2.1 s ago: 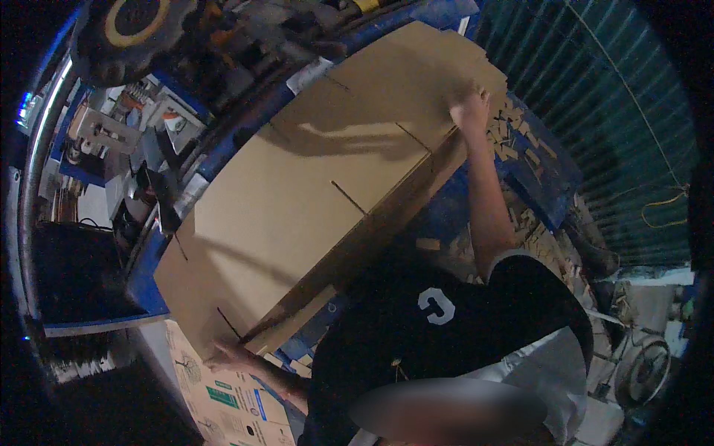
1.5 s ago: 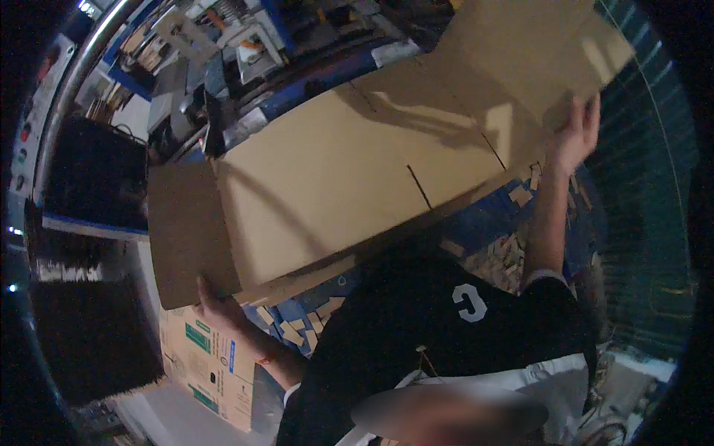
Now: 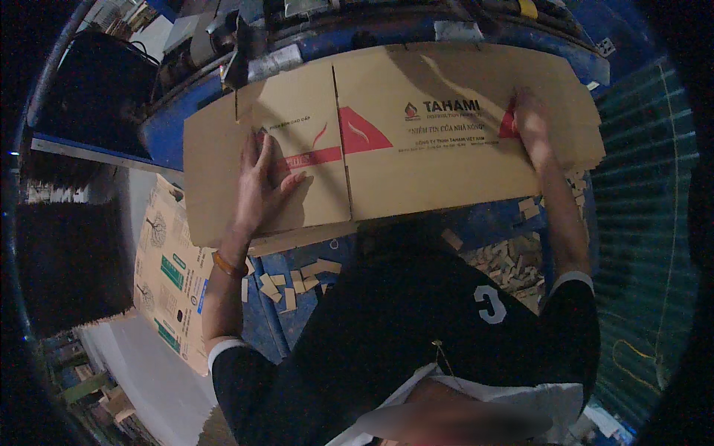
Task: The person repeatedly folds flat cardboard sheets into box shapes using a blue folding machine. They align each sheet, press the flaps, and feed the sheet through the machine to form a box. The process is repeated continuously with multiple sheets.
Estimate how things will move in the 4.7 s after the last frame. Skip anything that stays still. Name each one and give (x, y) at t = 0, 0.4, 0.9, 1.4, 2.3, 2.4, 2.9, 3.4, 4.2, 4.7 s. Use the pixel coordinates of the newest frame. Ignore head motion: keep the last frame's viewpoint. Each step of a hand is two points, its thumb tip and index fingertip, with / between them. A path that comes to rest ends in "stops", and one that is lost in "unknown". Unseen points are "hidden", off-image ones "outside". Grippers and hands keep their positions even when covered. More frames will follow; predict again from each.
brown TAHAMI cardboard sheet: (385, 134) (388, 128) (379, 72) outside hidden hidden hidden hidden hidden hidden
brown TAHAMI cardboard sheet: (210, 178) (210, 178) (210, 178) (210, 178) (407, 122) (405, 123) (399, 117) (402, 125) (388, 131) (379, 105)
left hand: (294, 173)/(268, 131) (295, 168)/(262, 129) (275, 128)/(273, 86) (245, 150)/(209, 118) (193, 212)/(194, 210) (196, 213)/(199, 214) (156, 249)/(160, 233) (183, 203)/(184, 193) (294, 211)/(313, 183) (269, 174)/(278, 139)
right hand: (516, 92)/(513, 95) (517, 98)/(527, 77) (476, 123)/(472, 89) (493, 57)/(508, 44) (605, 111)/(608, 108) (598, 125)/(601, 125) (606, 151)/(602, 143) (617, 132)/(623, 125) (458, 203)/(454, 172) (443, 175)/(428, 123)

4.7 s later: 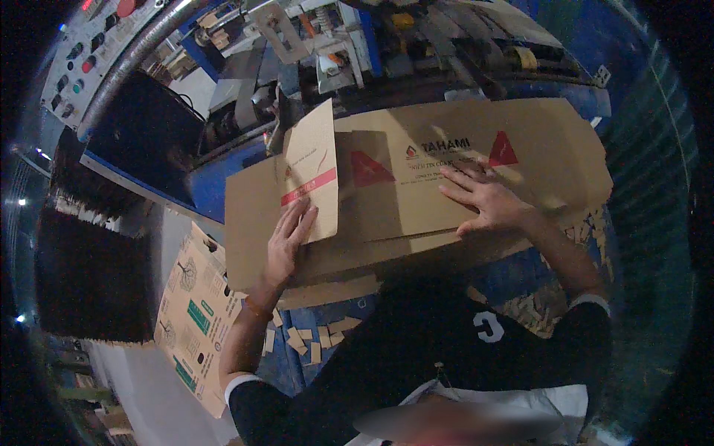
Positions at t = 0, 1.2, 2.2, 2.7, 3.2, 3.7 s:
brown TAHAMI cardboard sheet: (379, 254) (431, 183) (418, 204) (409, 203) (403, 195) (409, 202)
left hand: (305, 232)/(314, 202) (236, 246)/(203, 266) (284, 272)/(275, 255) (340, 270)/(353, 248) (341, 273)/(354, 252) (330, 274)/(346, 249)
right hand: (458, 233)/(444, 187) (557, 189)/(575, 183) (474, 265)/(461, 252) (420, 207)/(416, 184) (365, 122)/(367, 119) (594, 176)/(609, 154)

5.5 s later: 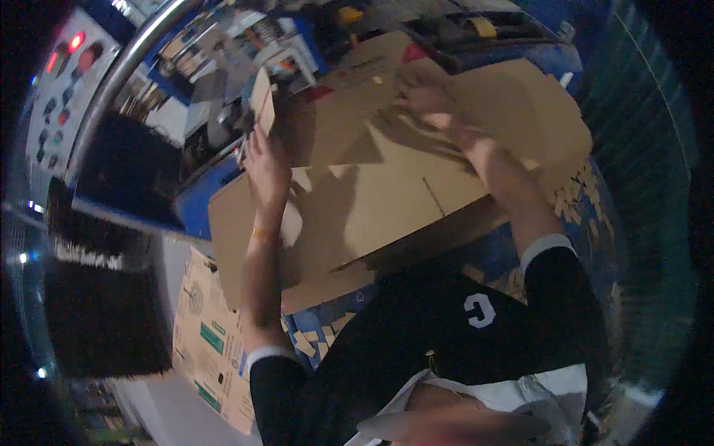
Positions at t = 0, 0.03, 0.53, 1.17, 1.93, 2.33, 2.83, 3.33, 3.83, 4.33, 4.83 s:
brown TAHAMI cardboard sheet: (390, 195) (390, 195) (406, 166) (397, 173) (413, 161) (412, 158) (411, 158) (372, 186) (432, 148) (381, 203) (389, 201)
left hand: (276, 148)/(262, 121) (273, 154)/(255, 129) (225, 272)/(211, 292) (214, 277)/(210, 271) (217, 297)/(214, 288) (216, 297)/(213, 288) (214, 308)/(204, 294) (219, 306)/(204, 293) (191, 271)/(199, 263) (263, 288)/(254, 272) (330, 279)/(342, 251)
right hand: (397, 119)/(390, 94) (399, 116)/(394, 90) (529, 138)/(557, 133) (555, 103)/(572, 91) (528, 69)/(534, 76) (524, 68)/(529, 77) (524, 65)/(527, 73) (577, 62)/(579, 64) (590, 159)/(583, 152) (461, 231)/(451, 209) (450, 237)/(435, 224)

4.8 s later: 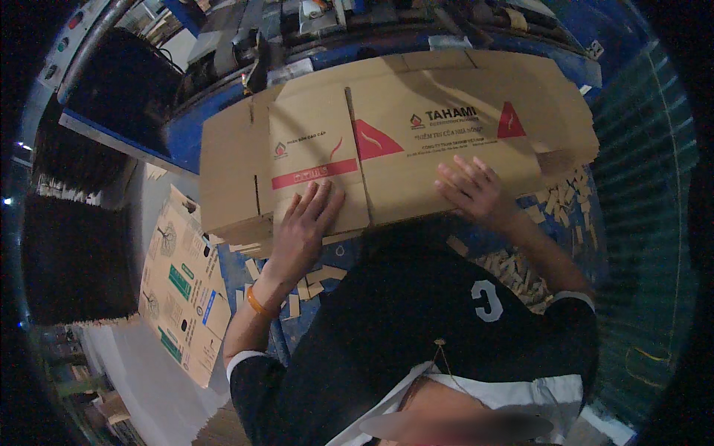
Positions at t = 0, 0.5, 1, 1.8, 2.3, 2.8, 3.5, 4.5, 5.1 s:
brown TAHAMI cardboard sheet: (396, 151) (376, 78) (356, 20) hidden hidden hidden hidden hidden hidden
brown TAHAMI cardboard sheet: (231, 167) (231, 167) (231, 167) (395, 122) (391, 138) (392, 151) (379, 48) hidden hidden
brown TAHAMI cardboard sheet: hidden hidden hidden hidden hidden (230, 172) (230, 172) (420, 122) (394, 139)
left hand: (320, 221)/(339, 192) (297, 120)/(307, 90) (232, 181)/(194, 204) (194, 198)/(167, 227) (216, 211)/(209, 200) (322, 219)/(335, 192) (285, 73)/(286, 47) (194, 222)/(183, 223) (218, 219)/(210, 210)
right hand: (451, 200)/(439, 182) (414, 122)/(404, 90) (480, 91)/(487, 75) (587, 108)/(598, 105) (534, 166)/(547, 147) (462, 208)/(449, 193) (399, 73)/(401, 56) (589, 126)/(590, 128) (533, 157)/(545, 137)

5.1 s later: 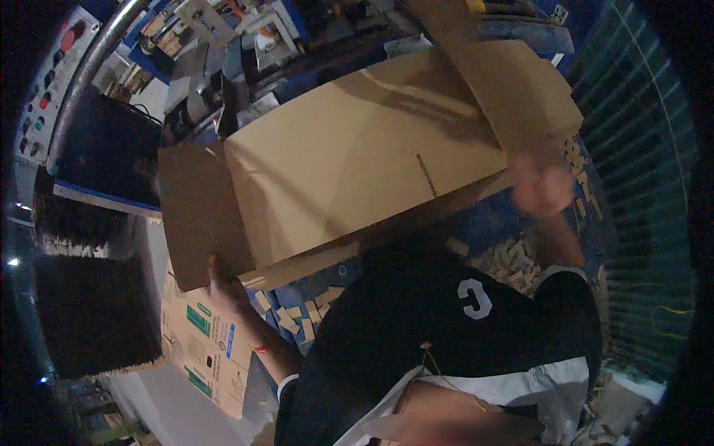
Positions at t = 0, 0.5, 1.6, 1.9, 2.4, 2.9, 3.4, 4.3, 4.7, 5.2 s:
brown TAHAMI cardboard sheet: hidden (221, 212) (221, 212) (392, 125) (378, 121) (371, 163) (374, 156) (348, 159) (352, 156) (339, 159)
left hand: (218, 263)/(209, 255) (321, 249)/(328, 220) (203, 249)/(194, 261) (217, 247)/(204, 272) (192, 242)/(194, 232) (312, 245)/(322, 213) (319, 240)/(317, 203) (251, 179)/(252, 182) (251, 177)/(255, 183) (260, 188)/(231, 171)
right hand: (507, 149)/(516, 126) (412, 227)/(394, 215) (478, 72)/(504, 61) (530, 111)/(555, 115) (564, 72)/(575, 66) (438, 220)/(420, 213) (410, 202)/(399, 186) (305, 150)/(308, 157) (307, 153)/(319, 151) (455, 192)/(452, 150)

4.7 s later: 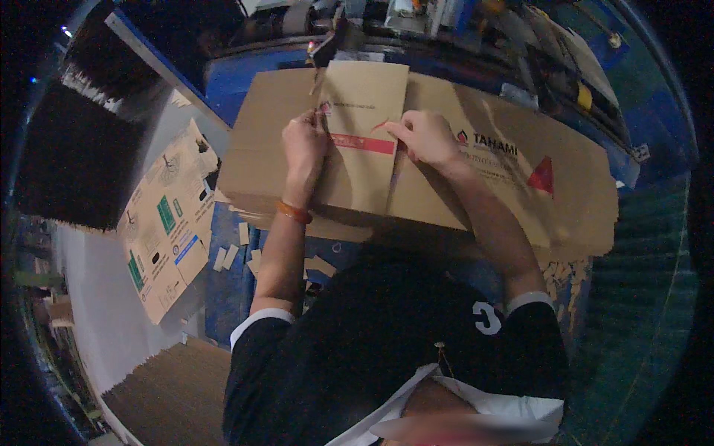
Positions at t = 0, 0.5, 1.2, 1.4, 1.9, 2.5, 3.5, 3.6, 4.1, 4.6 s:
brown TAHAMI cardboard sheet: (424, 154) (428, 151) (441, 72) (454, 51) hidden hidden hidden hidden hidden hidden
brown TAHAMI cardboard sheet: (257, 134) (257, 134) (257, 134) (257, 134) (436, 154) (436, 127) (431, 172) (430, 173) (434, 162) (434, 153)
left hand: (321, 113)/(319, 120) (335, 130)/(316, 97) (366, 62)/(372, 39) (365, 55)/(348, 22) (246, 153)/(211, 160) (218, 140)/(171, 165) (344, 208)/(374, 181) (352, 211)/(383, 188) (373, 219)/(390, 182) (338, 110)/(333, 110)
right hand: (390, 126)/(399, 131) (489, 238)/(506, 203) (509, 124)/(508, 111) (504, 113)/(505, 102) (567, 219)/(587, 226) (612, 189)/(629, 192) (487, 262)/(481, 242) (487, 259)/(482, 240) (429, 154)/(423, 161) (410, 132)/(407, 138)

